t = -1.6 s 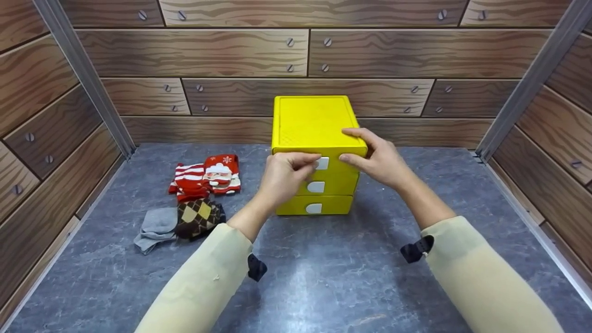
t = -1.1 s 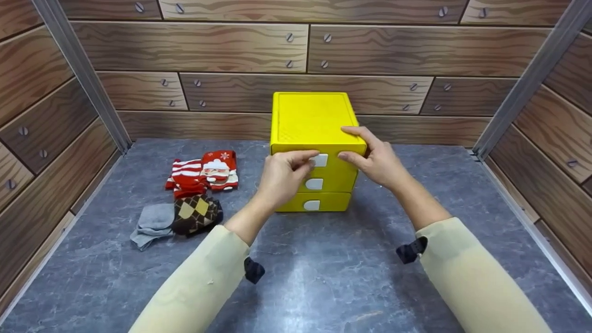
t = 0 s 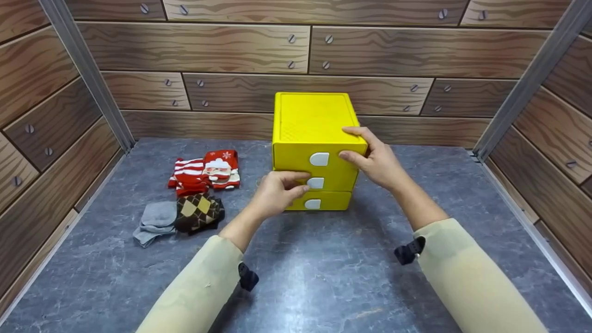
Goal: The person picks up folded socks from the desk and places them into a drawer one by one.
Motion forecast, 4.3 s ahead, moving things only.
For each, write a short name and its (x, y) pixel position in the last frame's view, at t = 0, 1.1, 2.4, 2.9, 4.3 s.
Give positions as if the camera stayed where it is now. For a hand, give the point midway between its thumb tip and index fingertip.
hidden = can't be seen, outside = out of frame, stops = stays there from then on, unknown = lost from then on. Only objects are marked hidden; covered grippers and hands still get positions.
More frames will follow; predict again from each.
yellow plastic drawer with white handle: (315, 181) (316, 181) (322, 210) (323, 217) (325, 228)
left hand: (319, 187) (323, 187) (329, 221) (331, 233) (333, 245)

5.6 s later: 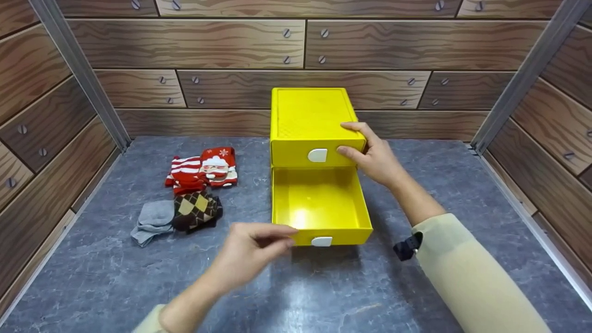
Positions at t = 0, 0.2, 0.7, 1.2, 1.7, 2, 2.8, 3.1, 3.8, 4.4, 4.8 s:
brown argyle folded socks: (197, 211) (197, 211) (197, 211) (197, 211) (196, 211) (197, 211) (198, 210) (199, 210) (204, 208) (208, 211) (214, 215)
left hand: (303, 240) (275, 217) (216, 175) (205, 188) (209, 200) (211, 201) (212, 201) (214, 202) (215, 206) (224, 209) (228, 214)

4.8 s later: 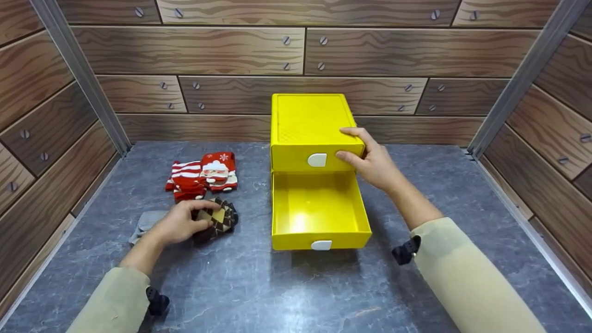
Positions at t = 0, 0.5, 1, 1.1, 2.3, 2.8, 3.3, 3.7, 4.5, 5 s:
brown argyle folded socks: (215, 219) (218, 213) (236, 193) (244, 187) (335, 208) (337, 217) stops
left hand: (228, 218) (231, 211) (248, 192) (254, 187) (347, 206) (348, 221) (348, 220) (338, 203) (214, 181) (177, 189)

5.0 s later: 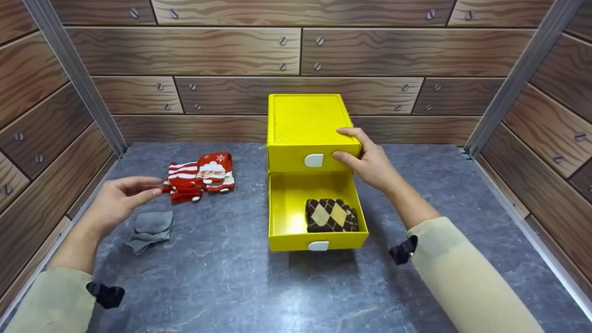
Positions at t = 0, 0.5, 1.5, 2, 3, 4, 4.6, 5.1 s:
gray folded socks: (151, 230) (151, 230) (151, 230) (152, 229) (182, 207) (286, 202) (300, 208) (299, 213)
left hand: (173, 191) (166, 209) (166, 225) (169, 227) (197, 200) (301, 197) (312, 207) (310, 219)

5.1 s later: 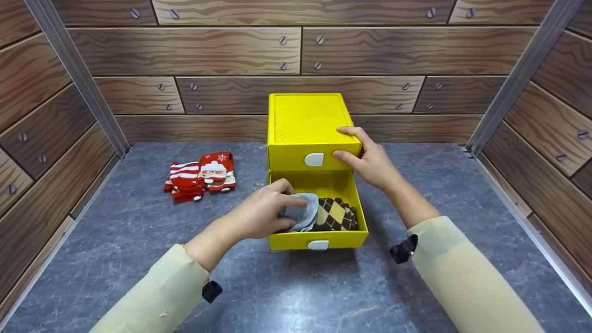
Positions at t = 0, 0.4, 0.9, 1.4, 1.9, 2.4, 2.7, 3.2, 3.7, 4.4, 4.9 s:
yellow plastic drawer with white handle: (318, 233) (318, 233) (318, 233) (318, 233) (318, 233) (318, 233) (318, 233) (318, 234) (319, 233) (316, 204) (313, 191)
left hand: (311, 218) (303, 218) (301, 219) (301, 214) (321, 235) (332, 269) (327, 261) (329, 254) (327, 245) (324, 215) (321, 197)

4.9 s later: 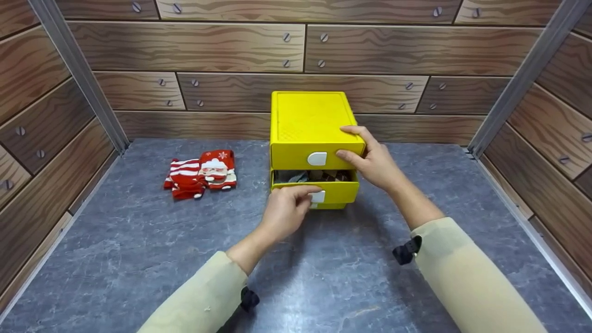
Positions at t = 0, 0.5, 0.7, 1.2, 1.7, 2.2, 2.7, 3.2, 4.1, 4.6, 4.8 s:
left hand: (323, 197) (322, 189) (322, 186) (322, 185) (321, 186) (317, 199) (314, 204) (319, 207) stops

